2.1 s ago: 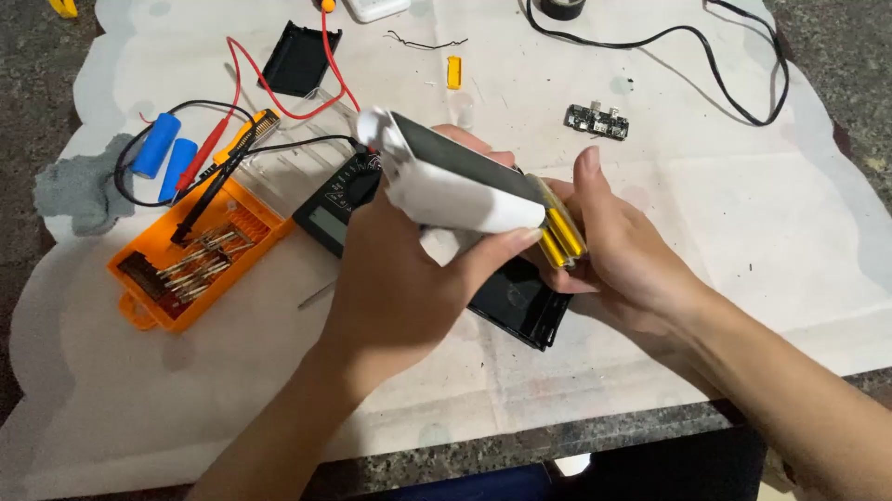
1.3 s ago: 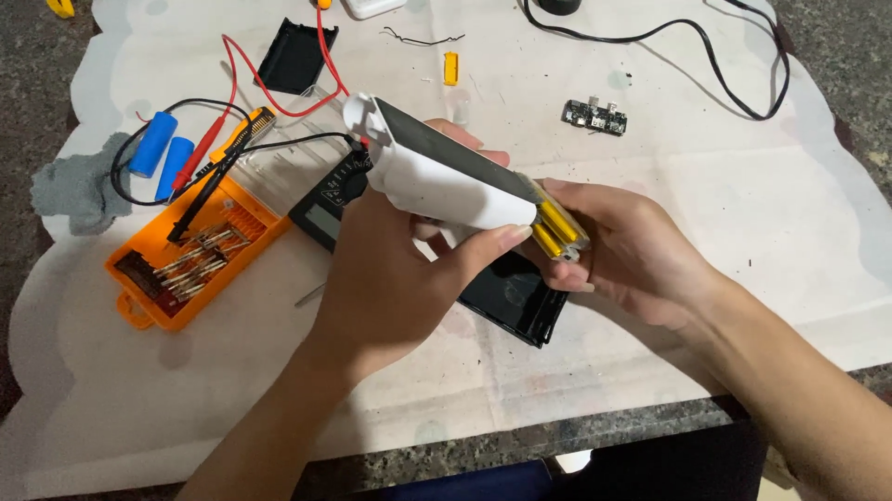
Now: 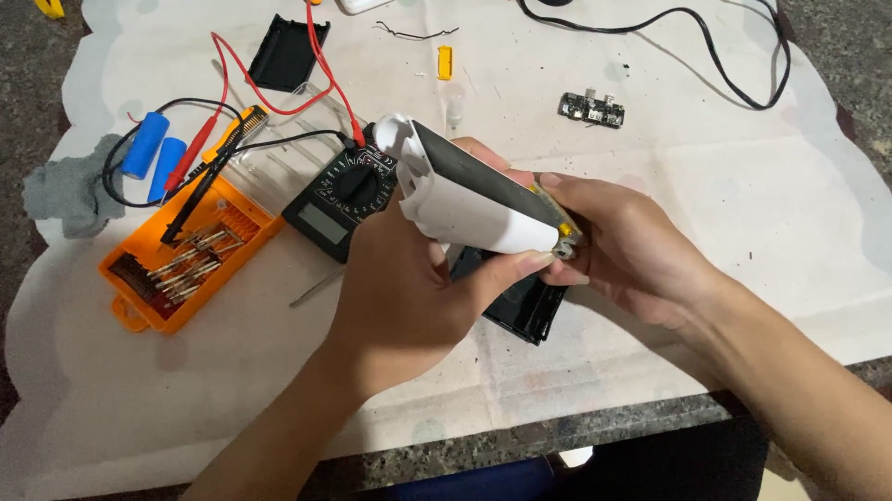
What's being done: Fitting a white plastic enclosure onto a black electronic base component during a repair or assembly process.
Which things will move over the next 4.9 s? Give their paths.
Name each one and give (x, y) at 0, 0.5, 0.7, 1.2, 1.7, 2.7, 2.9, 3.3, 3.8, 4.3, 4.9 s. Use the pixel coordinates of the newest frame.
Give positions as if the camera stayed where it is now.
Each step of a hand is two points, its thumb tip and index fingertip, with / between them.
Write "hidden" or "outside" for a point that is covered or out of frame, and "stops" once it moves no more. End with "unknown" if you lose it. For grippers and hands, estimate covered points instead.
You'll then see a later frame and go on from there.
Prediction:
white cleaning brush with grey strip: (468, 192) (466, 181) (462, 176) (464, 175) (458, 172) (455, 167) (459, 171) (462, 182) (345, 127) (340, 123) (343, 107)
yellow and silver battery pack: (560, 223) (557, 214) (557, 216) (558, 215) (558, 218) (557, 220) (557, 220) (555, 212) (559, 198) (530, 219) (538, 186)
left hand: (532, 260)/(512, 195) (535, 259)/(520, 189) (527, 253)/(508, 180) (527, 251)/(497, 172) (524, 247)/(487, 167) (520, 235)/(476, 149) (525, 236)/(479, 153) (518, 220)/(481, 152) (462, 171)/(400, 109) (459, 168)/(393, 109) (460, 171)/(382, 114)
right hand: (537, 190)/(517, 206) (526, 190)/(511, 208) (531, 191)/(493, 196) (540, 192)/(498, 193) (539, 185)/(492, 179) (543, 177)/(495, 176) (547, 177)/(495, 176) (542, 179)/(499, 188) (557, 169)/(506, 185) (559, 148)/(488, 165) (584, 159)/(521, 157)

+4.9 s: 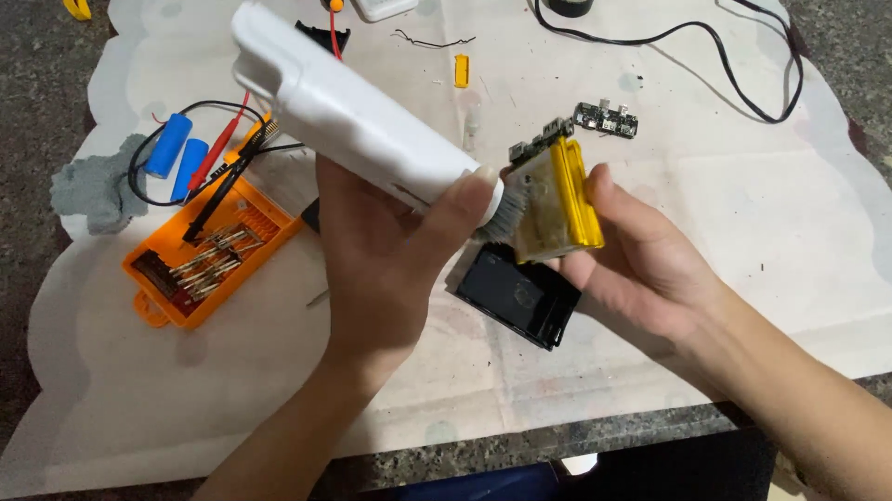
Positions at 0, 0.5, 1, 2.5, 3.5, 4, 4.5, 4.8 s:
white cleaning brush with grey strip: (369, 120) (427, 154) (461, 196) (473, 205) (507, 233) (462, 182) (415, 170) (366, 132)
yellow and silver battery pack: (553, 198) (556, 210) (568, 235) (570, 228) (586, 234) (568, 233) (541, 197) (527, 183)
left hand: (482, 185)/(405, 126) (530, 231)/(477, 152) (546, 262)/(530, 186) (537, 252)/(511, 183) (577, 289)/(550, 215) (539, 249)/(525, 196) (485, 188)/(436, 132) (480, 173)/(448, 131)
right hand: (601, 173)/(535, 168) (590, 152)/(501, 193) (549, 173)/(526, 226) (548, 181)/(542, 233) (542, 220)/(530, 211) (540, 184)/(541, 235) (545, 173)/(544, 206) (542, 215)/(525, 170)

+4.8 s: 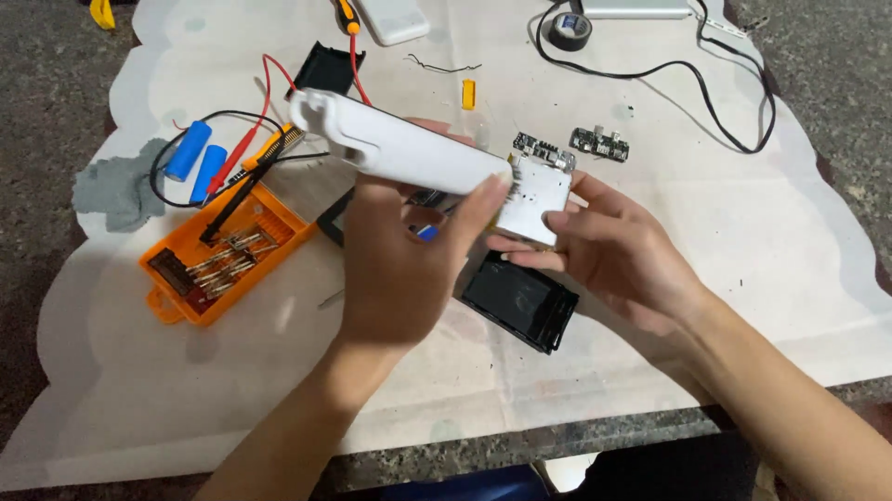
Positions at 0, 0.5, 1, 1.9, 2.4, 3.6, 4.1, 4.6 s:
white cleaning brush with grey strip: (401, 145) (459, 159) (448, 155) (398, 126) (425, 149) (285, 139) outside outside
yellow and silver battery pack: (535, 198) (548, 203) (546, 234) (541, 215) (543, 211) (592, 95) (368, 70) (297, 7)
left hand: (502, 184)/(472, 147) (534, 220)/(502, 164) (528, 211)/(526, 167) (485, 170)/(452, 138) (505, 212)/(501, 174) (353, 157)/(333, 108) (36, 92)/(68, 130) (78, 101)/(98, 132)
right hand: (549, 226)/(533, 186) (538, 246)/(540, 185) (533, 268)/(514, 171) (529, 256)/(523, 189) (537, 255)/(516, 182) (591, 114)/(596, 50) (374, 125)/(358, 21) (278, 27)/outside

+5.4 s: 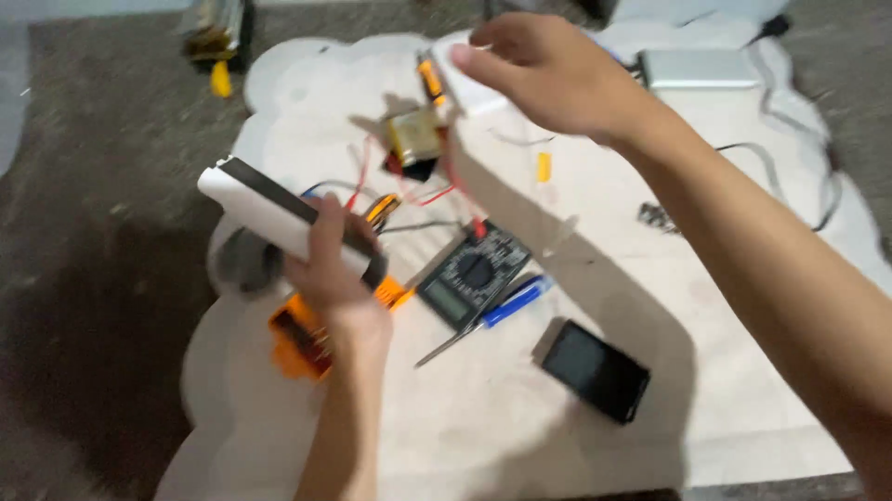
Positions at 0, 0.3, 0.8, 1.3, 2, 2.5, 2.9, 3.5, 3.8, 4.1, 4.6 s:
white cleaning brush with grey strip: (290, 218) (412, 199) (469, 251) (461, 249) stops
black plastic case shell: (595, 372) (595, 372) (595, 372) (619, 344) (638, 237) (603, 269) (593, 283) (587, 290) (580, 297) (580, 294) (584, 282)
small clear spray bottle: (566, 232) (566, 232) (566, 232) (570, 225) (578, 213) (591, 267) (593, 281) (584, 273) (584, 278) (589, 273) (603, 275)
left hand: (330, 202)/(334, 220) (457, 209)/(444, 207) (489, 275)/(456, 226) (593, 246)/(570, 203) (580, 217)/(598, 192) (626, 258)/(583, 273) (619, 268)/(591, 267) (620, 264)/(573, 264) (607, 261)/(583, 266) (620, 260)/(578, 262) (638, 267)/(595, 263)
right hand: (445, 50)/(466, 44) (620, 198)/(596, 170) (584, 314)/(580, 292) (609, 311)/(587, 292) (673, 199)/(617, 209) (640, 232)/(581, 248) (625, 247)/(581, 261) (612, 247)/(575, 271) (601, 260)/(563, 276) (600, 256)/(554, 277) (606, 246)/(574, 268)

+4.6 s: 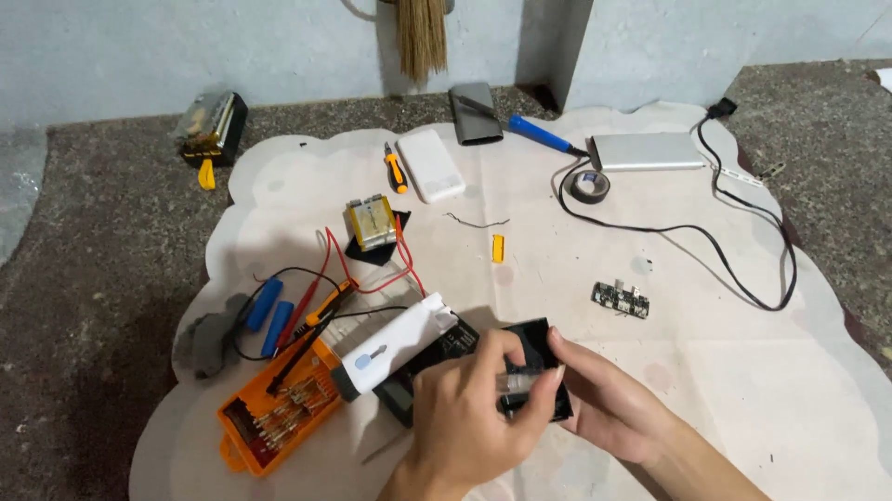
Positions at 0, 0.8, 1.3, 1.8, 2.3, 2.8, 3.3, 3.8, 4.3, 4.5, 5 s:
white cleaning brush with grey strip: (393, 345) (393, 345) (393, 345) (410, 327) (369, 286) (445, 326) (454, 330) (441, 331) (451, 333) (484, 350) (481, 352)
black plastic case shell: (532, 370) (566, 331) (583, 313) (580, 321) (546, 337) (561, 338) (548, 343) (552, 339) stops
small clear spray bottle: (516, 383) (501, 306) (521, 282) (512, 289) stops
left hand: (554, 372)/(516, 365) (521, 310)/(512, 290) (527, 297)/(518, 282) (445, 363)/(411, 294) (375, 287)/(379, 225) (485, 349)/(443, 288) (495, 341)/(483, 296) (475, 350)/(433, 299) (482, 335)/(464, 321) (518, 350)/(498, 329) (535, 354)/(511, 334)
right hand: (550, 334)/(523, 355) (593, 291)/(548, 301) (620, 290)/(557, 278) (621, 289)/(568, 287) (581, 307)/(530, 297) (603, 322)/(549, 311) (583, 332)/(537, 311) (585, 320)/(534, 298) (585, 315)/(531, 289) (590, 317)/(538, 293) (597, 332)/(543, 306)

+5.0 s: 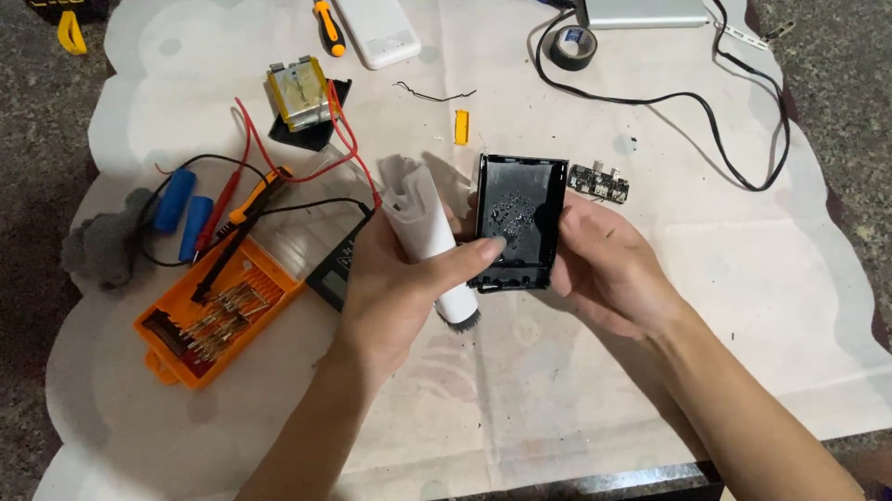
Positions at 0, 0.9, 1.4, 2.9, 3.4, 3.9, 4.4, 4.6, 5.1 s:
white cleaning brush with grey strip: (429, 244) (426, 249) (427, 239) (433, 236) (421, 247) (456, 237) (474, 250) (465, 238) (480, 237)
black plastic case shell: (519, 223) (516, 229) (514, 225) (525, 232) (511, 236) (525, 242) (524, 227) (526, 235) (528, 221)
left hand: (493, 244)/(466, 222) (487, 252)/(450, 230) (490, 238)/(461, 214) (489, 226)/(466, 217) (458, 286)/(420, 181) (531, 265)/(463, 187) (529, 297)/(493, 210) (525, 285)/(474, 188) (527, 276)/(495, 204)
right hand: (566, 214)/(506, 190) (558, 225)/(522, 210) (552, 216)/(502, 197) (567, 218)/(504, 207) (547, 209)/(498, 215) (541, 221)/(495, 215) (544, 220)/(507, 216) (546, 215)/(504, 214) (560, 197)/(522, 211)

